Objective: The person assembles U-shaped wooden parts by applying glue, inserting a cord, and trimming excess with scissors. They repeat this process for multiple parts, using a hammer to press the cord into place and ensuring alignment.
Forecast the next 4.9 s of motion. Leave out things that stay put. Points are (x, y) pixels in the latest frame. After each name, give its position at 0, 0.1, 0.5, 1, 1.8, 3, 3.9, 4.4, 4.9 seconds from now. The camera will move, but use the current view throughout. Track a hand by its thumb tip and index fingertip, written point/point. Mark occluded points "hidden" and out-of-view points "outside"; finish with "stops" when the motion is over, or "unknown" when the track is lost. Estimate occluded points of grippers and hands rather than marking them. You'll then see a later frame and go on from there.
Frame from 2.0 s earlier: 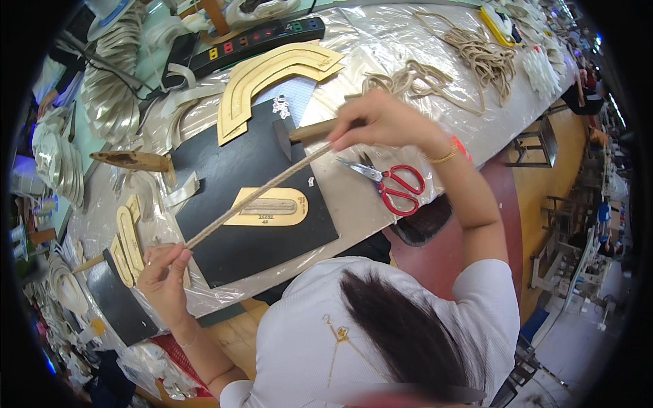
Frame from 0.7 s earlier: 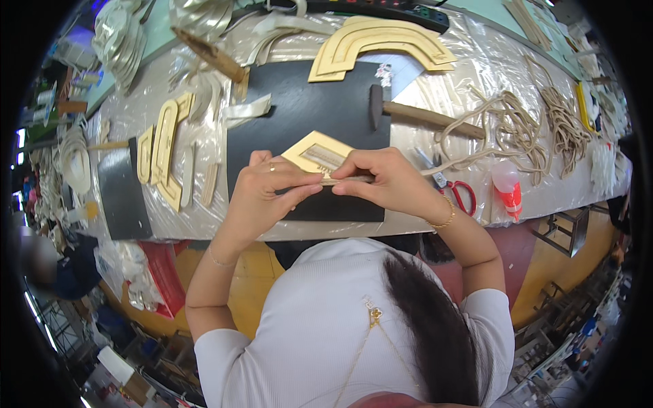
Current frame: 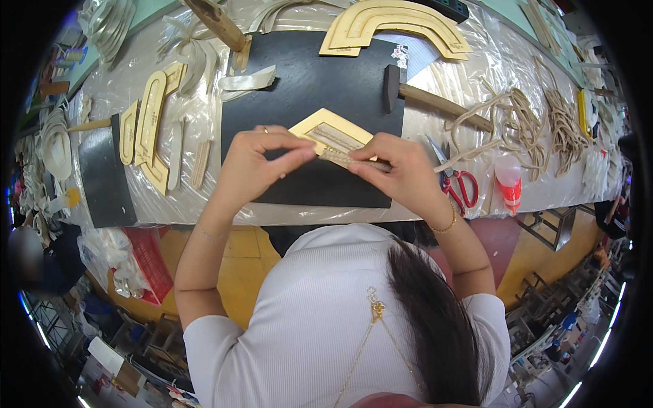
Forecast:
beige braided cord: (337, 157) (344, 140) (333, 134) (334, 136) (333, 136) (323, 143) (325, 145) (325, 146) (339, 149)
left hand: (303, 159)/(306, 143) (303, 152)/(306, 131) (308, 171)/(313, 148) (318, 170)/(321, 143) (317, 168)/(321, 142) (310, 173)/(314, 145) (309, 173)/(313, 145) (309, 172)/(313, 145) (328, 182)/(332, 151)
right hand: (353, 165)/(354, 152) (356, 152)/(359, 141) (343, 142)/(346, 130) (341, 143)/(345, 134) (340, 140)/(341, 133) (330, 152)/(335, 150) (338, 157)/(336, 149) (339, 157)/(337, 149) (355, 169)/(338, 149)

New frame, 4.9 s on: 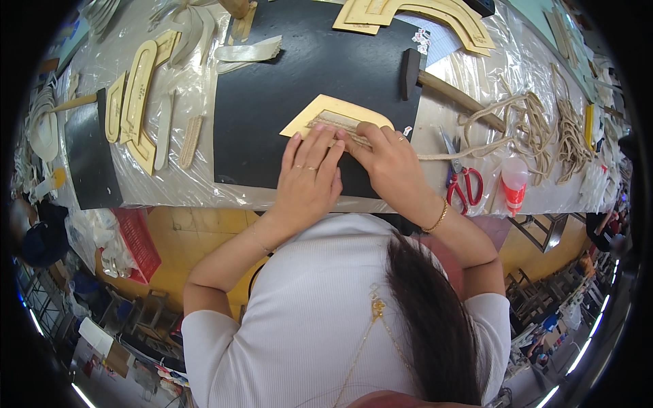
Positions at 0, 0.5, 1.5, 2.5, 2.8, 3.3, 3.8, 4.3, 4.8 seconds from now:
beige braided cord: (345, 133) (358, 135) (379, 144) (351, 120) (344, 124) (342, 112) (332, 137) (342, 139) (357, 135)
small U-shaped wooden template: (337, 122) (342, 125) (343, 124) (342, 116) (348, 110) (349, 108) (353, 130) stops
left hand: (330, 167)/(337, 135) (338, 166)/(344, 130) (360, 172)/(367, 138) (355, 168)/(366, 137) (330, 169)/(336, 143) (337, 169)/(338, 146) (321, 173)/(329, 147) (321, 173)/(327, 148) (340, 179)/(348, 148)
right hand: (360, 156)/(344, 133) (382, 156)/(369, 144) (384, 158)/(386, 139) (372, 138)/(374, 130) (344, 155)/(350, 147) (353, 143)/(355, 138) (337, 148)/(345, 135) (353, 143)/(360, 140) (370, 142)/(375, 137)

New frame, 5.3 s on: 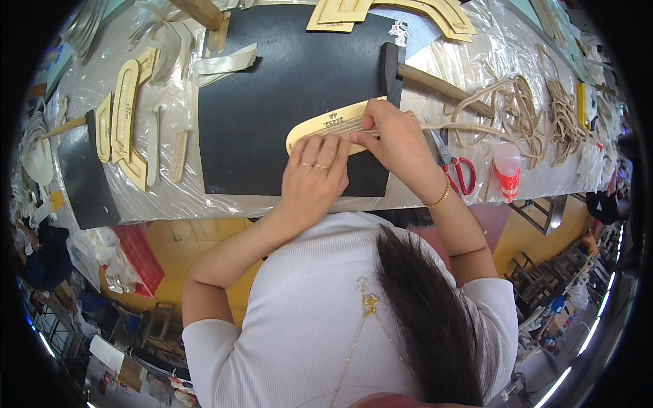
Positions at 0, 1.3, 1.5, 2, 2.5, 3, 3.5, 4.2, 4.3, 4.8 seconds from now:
beige braided cord: (349, 130) (336, 139) stops
small U-shaped wooden template: (335, 130) (335, 137) (333, 137) (331, 140) (331, 137) (332, 138) (337, 140) (344, 139) stops
wooden-handled hammer: (435, 84) (477, 134) (414, 159) (405, 169) (379, 148) (368, 153) (390, 151) (415, 161) stops
left hand: (338, 168)/(345, 138) (309, 148)/(297, 119) (309, 146)/(298, 117) (299, 137)/(296, 118) (291, 138)/(296, 118) (276, 131)/(268, 95) (310, 146)/(274, 96) (326, 147)/(293, 101) (330, 147)/(303, 106) (329, 149)/(324, 117)
right hand: (360, 130)/(368, 128) (437, 125)/(442, 82) (403, 156)/(369, 134) (371, 167)/(353, 136) (347, 157)/(312, 127) (327, 149)/(307, 118) (353, 150)/(343, 113) (382, 156)/(373, 125) (387, 151)/(380, 120) (392, 160)/(382, 126)

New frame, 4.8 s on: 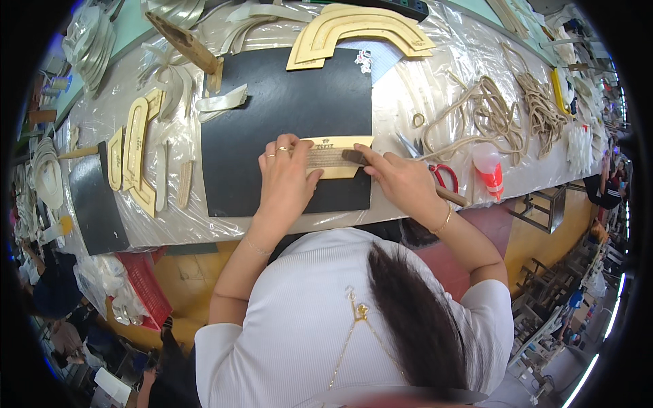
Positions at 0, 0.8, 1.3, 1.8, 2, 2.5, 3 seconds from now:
small U-shaped wooden template: (326, 158) (327, 158) (318, 149) (305, 144) (306, 143) (304, 142) (308, 139)
wooden-handled hammer: (398, 174) (362, 78) stops
left hand: (316, 172)/(308, 144) (307, 168)/(301, 151) (311, 164)/(297, 142) (301, 161)/(285, 141) (301, 158)/(282, 139) (292, 162)/(270, 138) (283, 157)/(263, 143)
right hand: (373, 175)/(359, 145) (327, 125)/(324, 88) (327, 168)/(319, 125) (315, 164)/(308, 116) (315, 163)/(308, 115) (312, 163)/(306, 117) (305, 162)/(300, 117)

